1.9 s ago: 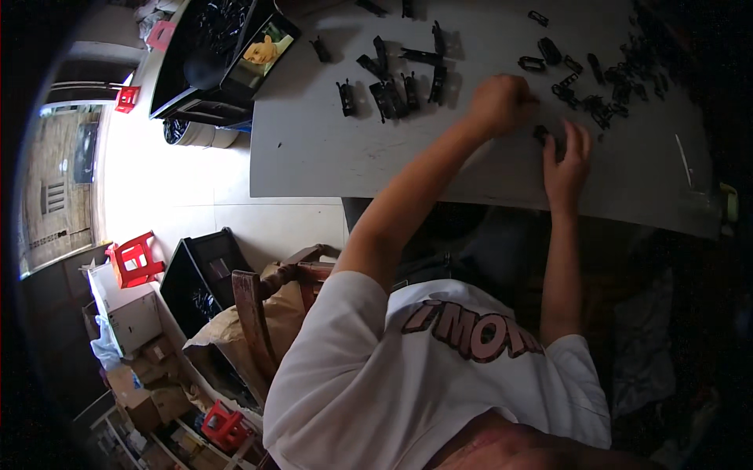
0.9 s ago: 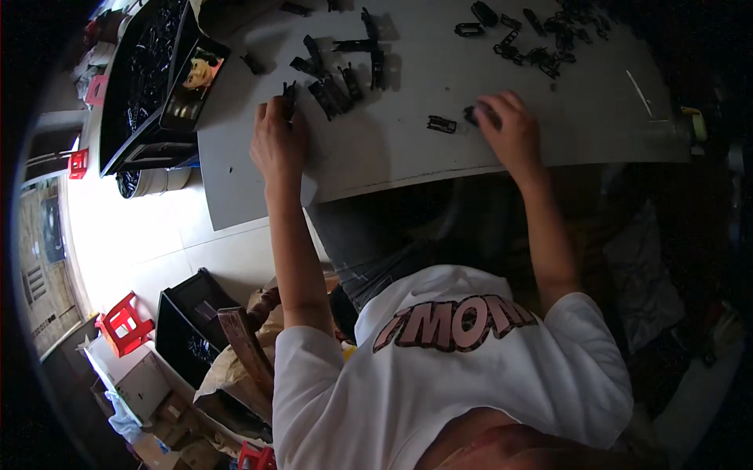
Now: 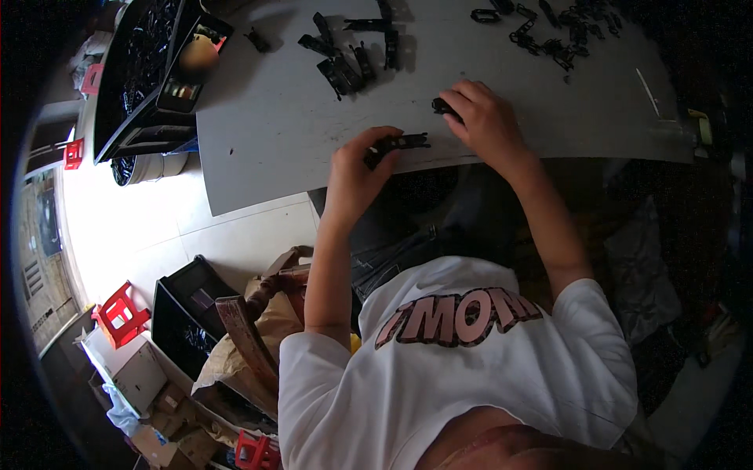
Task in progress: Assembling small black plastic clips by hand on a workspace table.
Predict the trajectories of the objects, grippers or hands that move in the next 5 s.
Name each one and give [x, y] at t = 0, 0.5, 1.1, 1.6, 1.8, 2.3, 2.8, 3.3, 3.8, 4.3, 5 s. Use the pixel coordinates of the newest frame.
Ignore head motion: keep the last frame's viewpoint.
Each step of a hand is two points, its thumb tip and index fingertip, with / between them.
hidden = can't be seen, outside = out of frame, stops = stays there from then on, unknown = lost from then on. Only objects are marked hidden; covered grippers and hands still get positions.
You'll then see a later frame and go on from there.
oval black clip cover: [485, 16] [485, 16] [485, 16] [504, 89] [529, 106] [528, 104] [526, 103] [484, 111] [457, 124] hidden hidden
small black slotted clip insert: [522, 41] [522, 41] [522, 41] [522, 41] [522, 41] [508, 58] [478, 110] [477, 105] hidden hidden hidden
long black clip base: [391, 48] [391, 48] [391, 48] [391, 48] [391, 48] [391, 48] [396, 42] [434, 106] [436, 115] [458, 126] [418, 142]
left hand: [389, 154]/[394, 134] [410, 148]/[409, 122] [425, 181]/[430, 158] [452, 108]/[460, 93] [503, 49]/[508, 36] [490, 60]/[492, 63] [389, 46]/[379, 34] [417, 115]/[418, 94] [429, 128]/[429, 107] [449, 131]/[452, 113] [411, 127]/[411, 127]
right hand: [449, 116]/[445, 96] [429, 146]/[418, 126] [466, 89]/[464, 77] [501, 79]/[497, 70] [527, 94]/[526, 89] [510, 67]/[511, 57] [508, 105]/[529, 93] [478, 114]/[493, 104] [454, 126]/[454, 105] [456, 147]/[461, 134] [491, 62]/[500, 63]

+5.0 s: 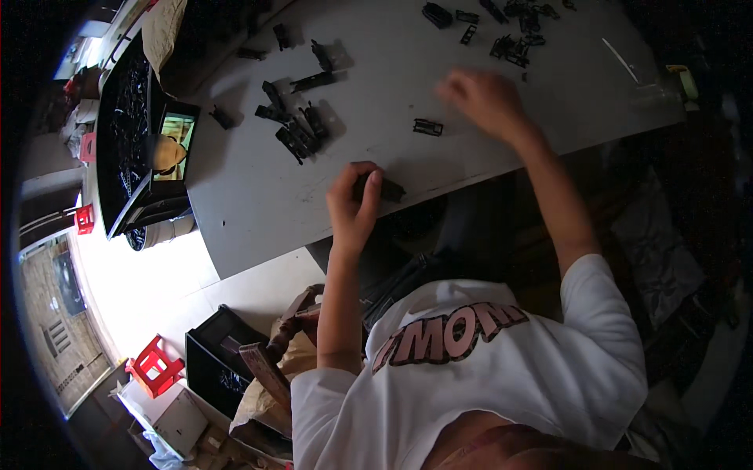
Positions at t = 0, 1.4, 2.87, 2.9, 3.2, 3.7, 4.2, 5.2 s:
oval black clip cover: [437, 15] [443, 125] [434, 121] [433, 122] [431, 129] [417, 144] hidden hidden
long black clip base: [313, 81] [313, 81] [329, 72] [331, 72] [388, 131] [391, 144] [387, 152] [393, 157]
left hand: [378, 171]/[379, 170] [378, 174]/[383, 167] [331, 81]/[326, 64] [335, 81]/[328, 64] [375, 141]/[370, 121] [383, 158]/[384, 136] [400, 159]/[396, 143] [386, 154]/[387, 142]
right hand: [449, 81]/[459, 78] [443, 130]/[448, 113] [435, 129]/[435, 109] [433, 130]/[434, 110] [431, 133]/[431, 114] [421, 151]/[408, 131] [419, 160]/[405, 142] [446, 91]/[441, 83]

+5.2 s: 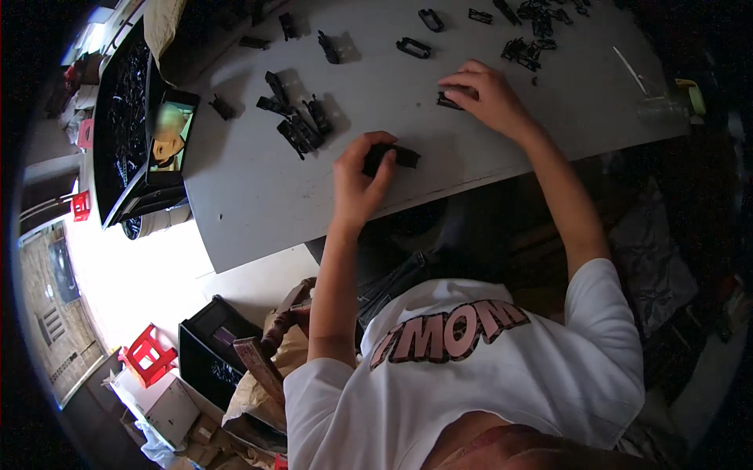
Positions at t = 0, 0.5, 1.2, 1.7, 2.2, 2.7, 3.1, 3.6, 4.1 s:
long black clip base: [395, 156] [377, 158] [391, 151] [402, 151] [402, 150] [382, 156] [403, 166] hidden hidden
oval black clip cover: [413, 48] [413, 48] [452, 65] [469, 90] [436, 129] [414, 154] hidden hidden hidden
small black slotted clip insert: [451, 101] [452, 102] [452, 102] [452, 102] [428, 131] hidden hidden hidden hidden
left hand: [389, 153]/[390, 140] [393, 143]/[386, 131] [387, 160]/[382, 143] [395, 158]/[391, 142] [400, 157]/[394, 140] [396, 152]/[395, 141] [411, 170]/[404, 147] [389, 178]/[383, 152] [339, 118]/[311, 91]
right hand: [452, 91]/[446, 81] [491, 24]/[490, 16] [457, 61]/[460, 51] [468, 94]/[470, 78] [438, 134]/[435, 114] [426, 157]/[413, 137] [429, 168]/[432, 155] [459, 165]/[457, 160] [476, 63]/[476, 56]

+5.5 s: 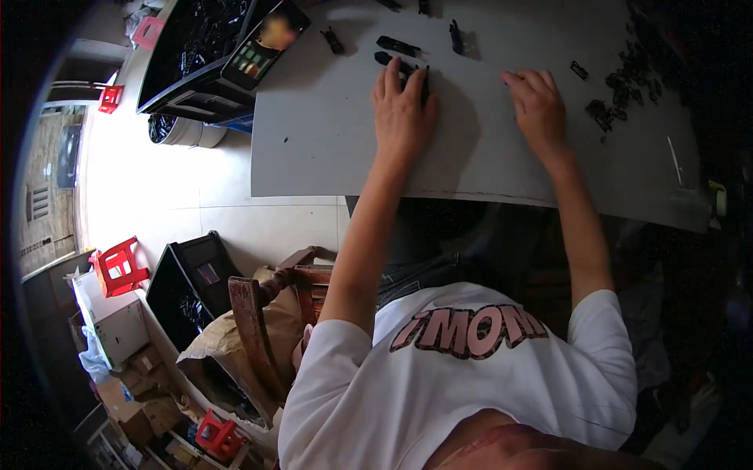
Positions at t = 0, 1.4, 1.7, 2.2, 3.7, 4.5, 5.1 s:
oval black clip cover: hidden [544, 150] [535, 150] [490, 155] [492, 184] hidden hidden
long black clip base: hidden [456, 157] [460, 164] [459, 167] [461, 175] [454, 174] [351, 129]
small black slotted clip insert: hidden hidden hidden hidden hidden [523, 101] [501, 123]
left hand: [432, 98]/[423, 72] [449, 152]/[450, 130] [454, 167]/[453, 147] [455, 173]/[453, 152] [455, 175]/[458, 157] [449, 170]/[452, 159] [358, 127]/[368, 98]
right hand: [516, 93]/[503, 78] [540, 142]/[544, 135] [526, 149]/[537, 137] [488, 159]/[495, 144] [464, 194]/[474, 182] [523, 103]/[521, 82] [500, 134]/[500, 118]

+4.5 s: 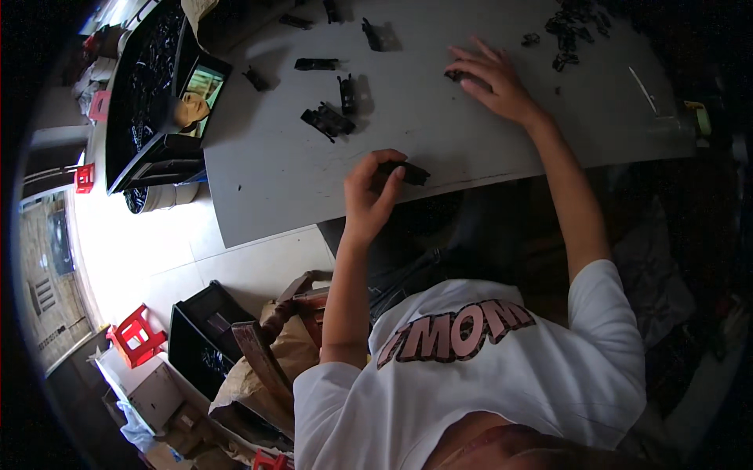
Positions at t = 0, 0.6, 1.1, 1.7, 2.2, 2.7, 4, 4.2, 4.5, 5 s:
long black clip base: [406, 173] [295, 158] hidden hidden hidden hidden hidden hidden hidden hidden
long black clip base: [319, 125] [319, 125] [318, 138] [481, 160] [530, 124] [528, 125] hidden hidden [523, 125] [512, 146]
small black slotted clip insert: [459, 76] [439, 106] [454, 120] stops
bunch of black clip parts: hidden hidden hidden hidden hidden hidden outside outside outside [461, 18]
left hand: [400, 170]/[400, 159] [302, 154]/[303, 123] [306, 152]/[301, 143] [447, 159]/[452, 151] [510, 127]/[510, 121] [503, 139]/[507, 130] [478, 153]/[478, 144] [487, 161]/[487, 151] [504, 136]/[502, 129] [499, 147]/[499, 138]
right hand: [464, 78]/[456, 57] [447, 117]/[442, 101] [480, 85]/[481, 65] [496, 76]/[503, 58] [584, 44]/[587, 37] outside outside outside outside [425, 40]/[425, 25]

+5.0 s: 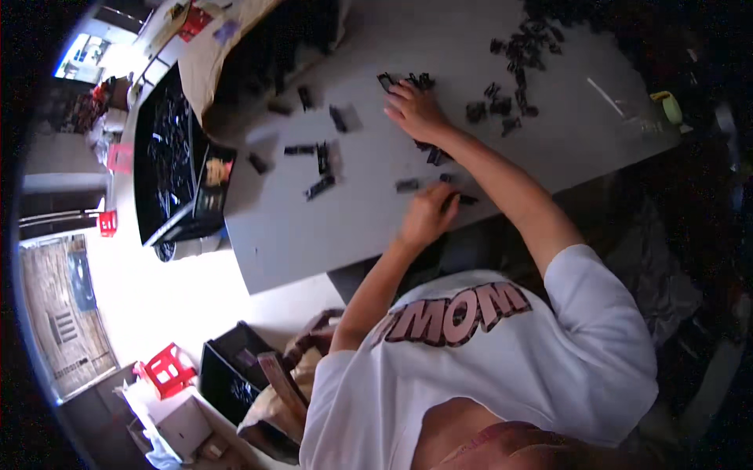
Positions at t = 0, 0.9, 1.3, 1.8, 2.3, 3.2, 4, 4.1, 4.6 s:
long black clip base: [462, 199] [405, 233] [427, 229] [389, 245] [383, 241] [372, 246] [345, 240] [333, 230] hidden
small black slotted clip insert: [407, 184] [407, 184] [410, 189] [400, 205] [399, 207] hidden hidden hidden hidden
bunch of black clip parts: [408, 87] [383, 144] stops
oval black clip cover: hidden [421, 134] [483, 164] [486, 161] [405, 202] hidden hidden hidden hidden
small black slotted clip insert: hidden [386, 183] [386, 183] [386, 183] [386, 183] [386, 183] [389, 180] [387, 196] [392, 206]
left hand: [455, 199]/[455, 190] [398, 233]/[397, 227] [416, 219]/[410, 185] [378, 240]/[379, 231] [372, 238]/[376, 236] [384, 245]/[380, 233] [337, 225]/[339, 226] [326, 212]/[326, 208] [330, 200]/[321, 189]
right hand: [387, 108]/[387, 91] [431, 142]/[423, 125] [483, 166]/[483, 145] [481, 164]/[486, 147] [410, 209]/[401, 194] [392, 245]/[379, 232] [393, 187]/[385, 170] [393, 198]/[388, 184] [420, 118]/[410, 102]

